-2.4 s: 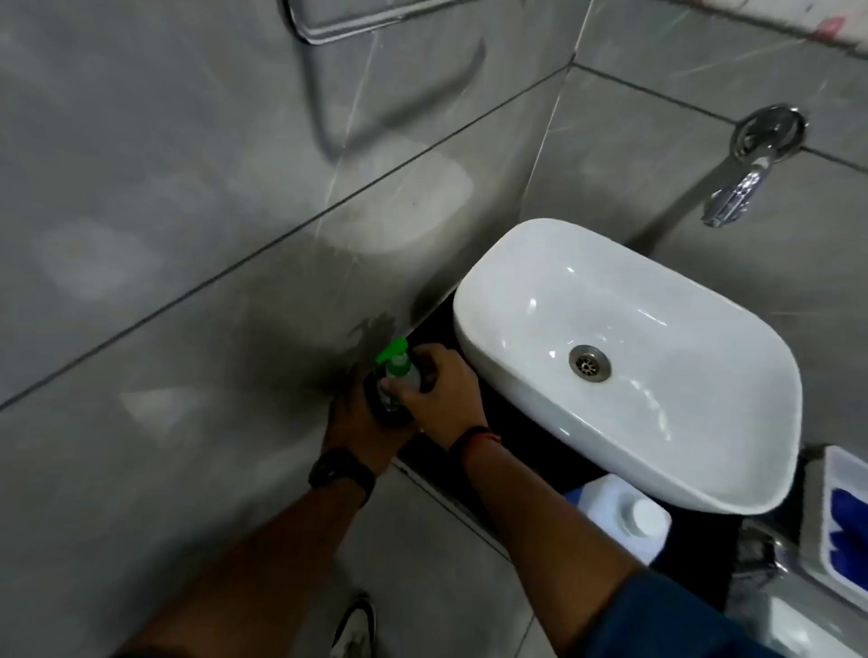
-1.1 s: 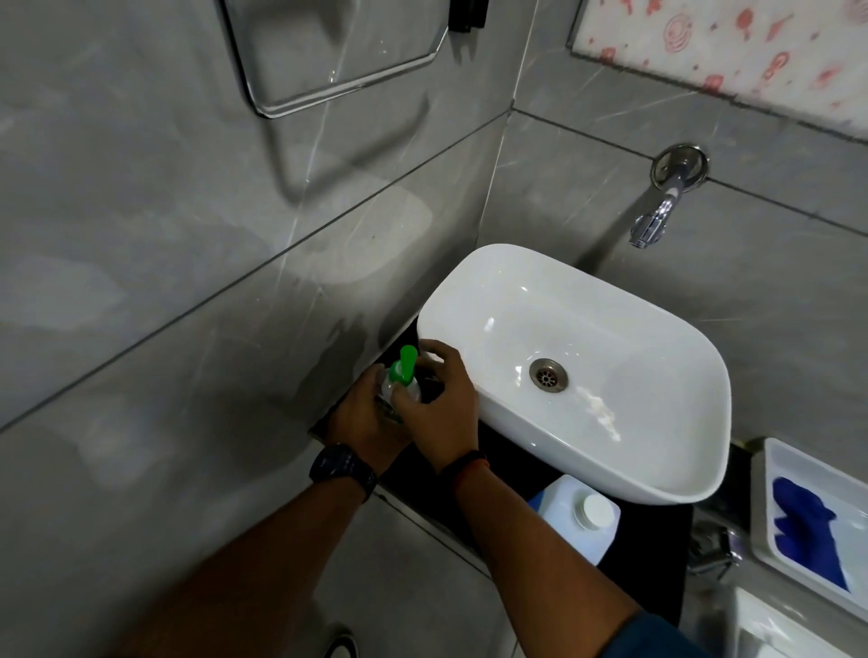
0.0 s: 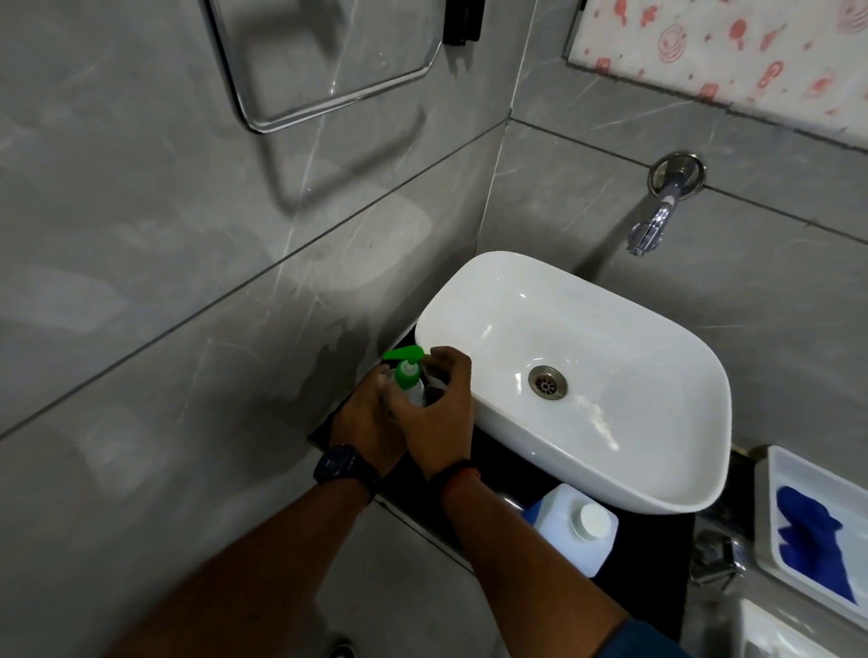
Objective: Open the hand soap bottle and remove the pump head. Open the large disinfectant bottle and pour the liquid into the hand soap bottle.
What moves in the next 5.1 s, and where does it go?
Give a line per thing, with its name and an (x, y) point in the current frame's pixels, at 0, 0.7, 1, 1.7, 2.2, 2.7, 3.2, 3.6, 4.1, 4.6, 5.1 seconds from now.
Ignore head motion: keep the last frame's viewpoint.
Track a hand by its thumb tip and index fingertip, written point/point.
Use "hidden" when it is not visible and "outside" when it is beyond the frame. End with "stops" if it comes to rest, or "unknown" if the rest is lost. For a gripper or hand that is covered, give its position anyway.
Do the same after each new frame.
clear Dettol hand soap bottle: (403, 397) (395, 397) (387, 378) (373, 403) (374, 412) (381, 422) stops
green pump head with tube: (406, 369) (414, 359) (486, 254) (430, 438) (426, 447) stops
large blue disinfectant bottle: (571, 530) (571, 530) (571, 530) (571, 530) (571, 530) (571, 530) (571, 530) (582, 552) (575, 545) stops
small white screw cap: (593, 521) (593, 521) (593, 521) (593, 521) (593, 521) (593, 521) (593, 521) (594, 520) (597, 526) (608, 529) (606, 526)
left hand: (417, 394)/(406, 378) (420, 400)/(398, 369) (421, 401)/(373, 363) (403, 431)/(363, 385) (408, 439)/(359, 384) (463, 415)/(411, 362) (636, 570)/(608, 484) (621, 546)/(606, 496) (637, 563)/(585, 510) (649, 565)/(600, 479) (626, 556)/(607, 497)
right hand: (385, 378)/(425, 353) (397, 362)/(418, 340) (463, 257)/(489, 245) (422, 446)/(426, 434) (426, 456)/(430, 429) (503, 416)/(518, 385) (582, 591)/(626, 525) (557, 568)/(602, 511) (553, 566)/(591, 507) stops

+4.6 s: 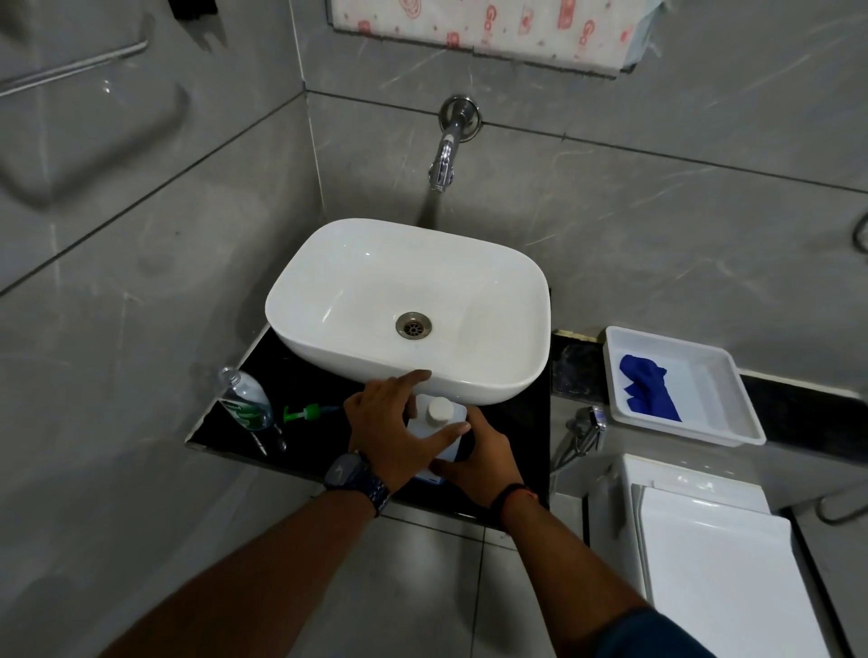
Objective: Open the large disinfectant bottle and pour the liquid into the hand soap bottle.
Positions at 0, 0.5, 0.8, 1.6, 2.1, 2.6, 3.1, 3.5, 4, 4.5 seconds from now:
clear Dettol hand soap bottle: (247, 400) (247, 400) (247, 400) (247, 400) (247, 400) (247, 400) (246, 393) (260, 370) (354, 324) (382, 311)
large blue disinfectant bottle: (438, 438) (437, 438) (439, 436) (459, 434) (457, 433) (454, 432) (442, 431) (427, 387) (467, 337) (505, 321)
small white screw cap: (439, 410) (439, 409) (444, 410) (392, 422) (398, 444) stops
left hand: (470, 423)/(431, 376) (457, 425)/(441, 388) (461, 427)/(437, 389) (403, 431)/(395, 415) (400, 454)/(393, 442) (305, 422)/(237, 418) (282, 399)/(219, 381) (306, 383)/(245, 354) (401, 356)/(332, 296) (431, 347)/(357, 284)
right hand: (423, 462)/(446, 405) (427, 462)/(447, 407) (429, 462)/(450, 408) (453, 461)/(470, 408) (446, 464)/(464, 411) (437, 464)/(462, 410) (427, 460)/(453, 416) (412, 412)/(441, 370) (449, 359)/(484, 307) (480, 343)/(494, 261)

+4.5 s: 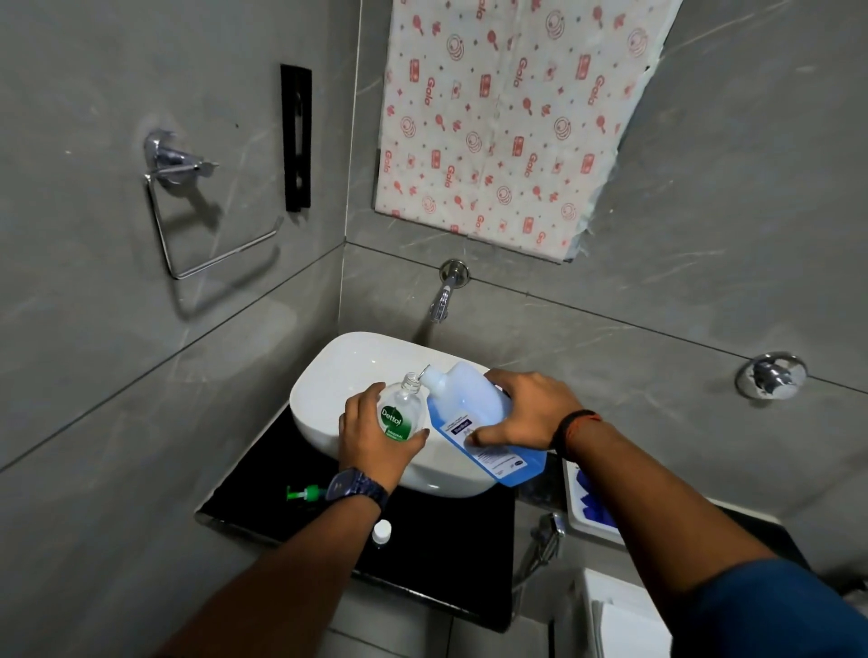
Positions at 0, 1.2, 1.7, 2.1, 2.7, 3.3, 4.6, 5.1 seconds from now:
clear Dettol hand soap bottle: (400, 410) (410, 429) (414, 426) (414, 425) (413, 422) (413, 422) (415, 413) (417, 414)
large blue disinfectant bottle: (483, 423) (506, 430) (508, 426) (508, 425) (508, 423) (509, 421) (510, 415) (512, 413)
left hand: (430, 439)/(384, 389) (437, 457)/(396, 404) (440, 450)/(399, 399) (440, 450)/(399, 399) (439, 448)/(399, 397) (439, 447)/(398, 396) (441, 439)/(400, 388) (443, 440)/(402, 389)
right hand: (467, 436)/(477, 384) (487, 446)/(493, 393) (490, 444)/(495, 387) (489, 444)/(494, 389) (489, 442)/(492, 386) (488, 442)/(492, 386) (489, 434)/(492, 378) (492, 434)/(497, 382)

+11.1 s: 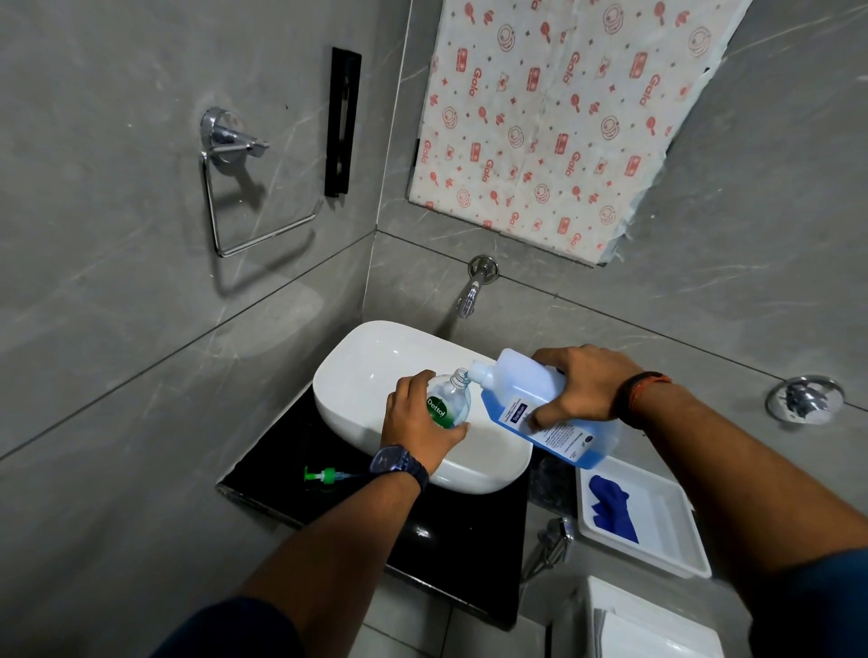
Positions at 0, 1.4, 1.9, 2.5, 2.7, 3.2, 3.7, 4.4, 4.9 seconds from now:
left hand: (468, 431)/(432, 377) (470, 432)/(434, 378) (472, 429)/(434, 375) (472, 428)/(436, 375) (473, 428)/(435, 374) (473, 428)/(434, 375) (473, 429)/(423, 357) (471, 427)/(431, 371) (471, 429)/(433, 373)

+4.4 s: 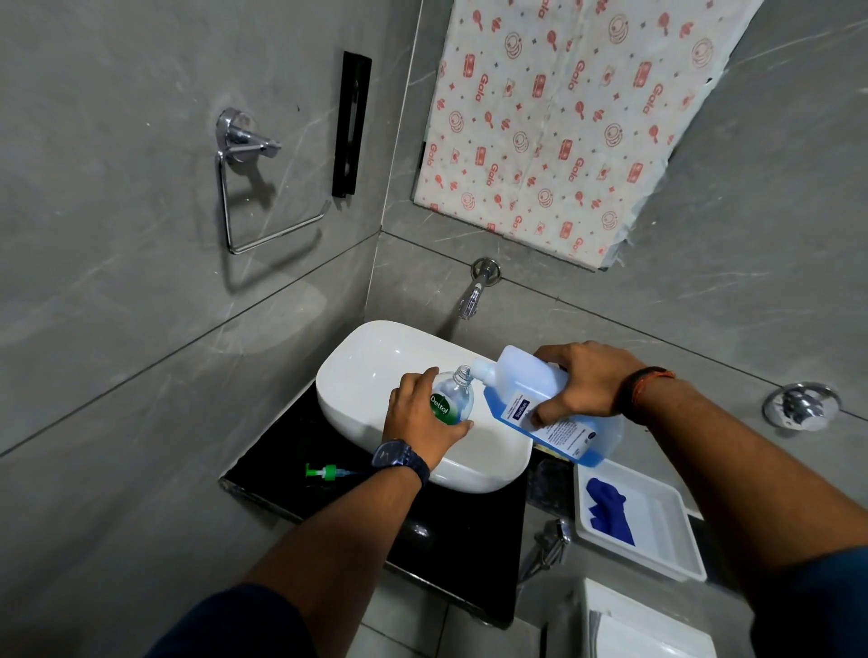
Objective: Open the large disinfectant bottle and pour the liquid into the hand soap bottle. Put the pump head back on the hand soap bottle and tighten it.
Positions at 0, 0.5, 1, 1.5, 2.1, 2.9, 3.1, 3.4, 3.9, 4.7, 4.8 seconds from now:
clear Dettol hand soap bottle: (450, 397) (452, 397) (452, 397) (452, 398) (454, 397) (340, 428) (303, 447) (277, 457) (277, 467) stops
large blue disinfectant bottle: (551, 406) (552, 406) (552, 404) (553, 405) (553, 403) (459, 466) (450, 492) (447, 506) stops
left hand: (473, 426)/(435, 370) (473, 427)/(436, 372) (474, 426)/(437, 371) (475, 427)/(437, 371) (475, 423)/(436, 368) (362, 451)/(327, 413) (329, 463)/(291, 428) (305, 473)/(268, 439) (306, 480)/(271, 451) (300, 482)/(265, 444) (297, 481)/(263, 442)
right hand: (524, 423)/(530, 380) (527, 423)/(530, 377) (527, 422)/(529, 378) (529, 421)/(533, 381) (528, 419)/(534, 380) (450, 496)/(464, 448) (442, 519)/(456, 472) (440, 530)/(455, 484) (437, 542)/(465, 531) (329, 488)/(323, 466) (330, 483)/(327, 468)

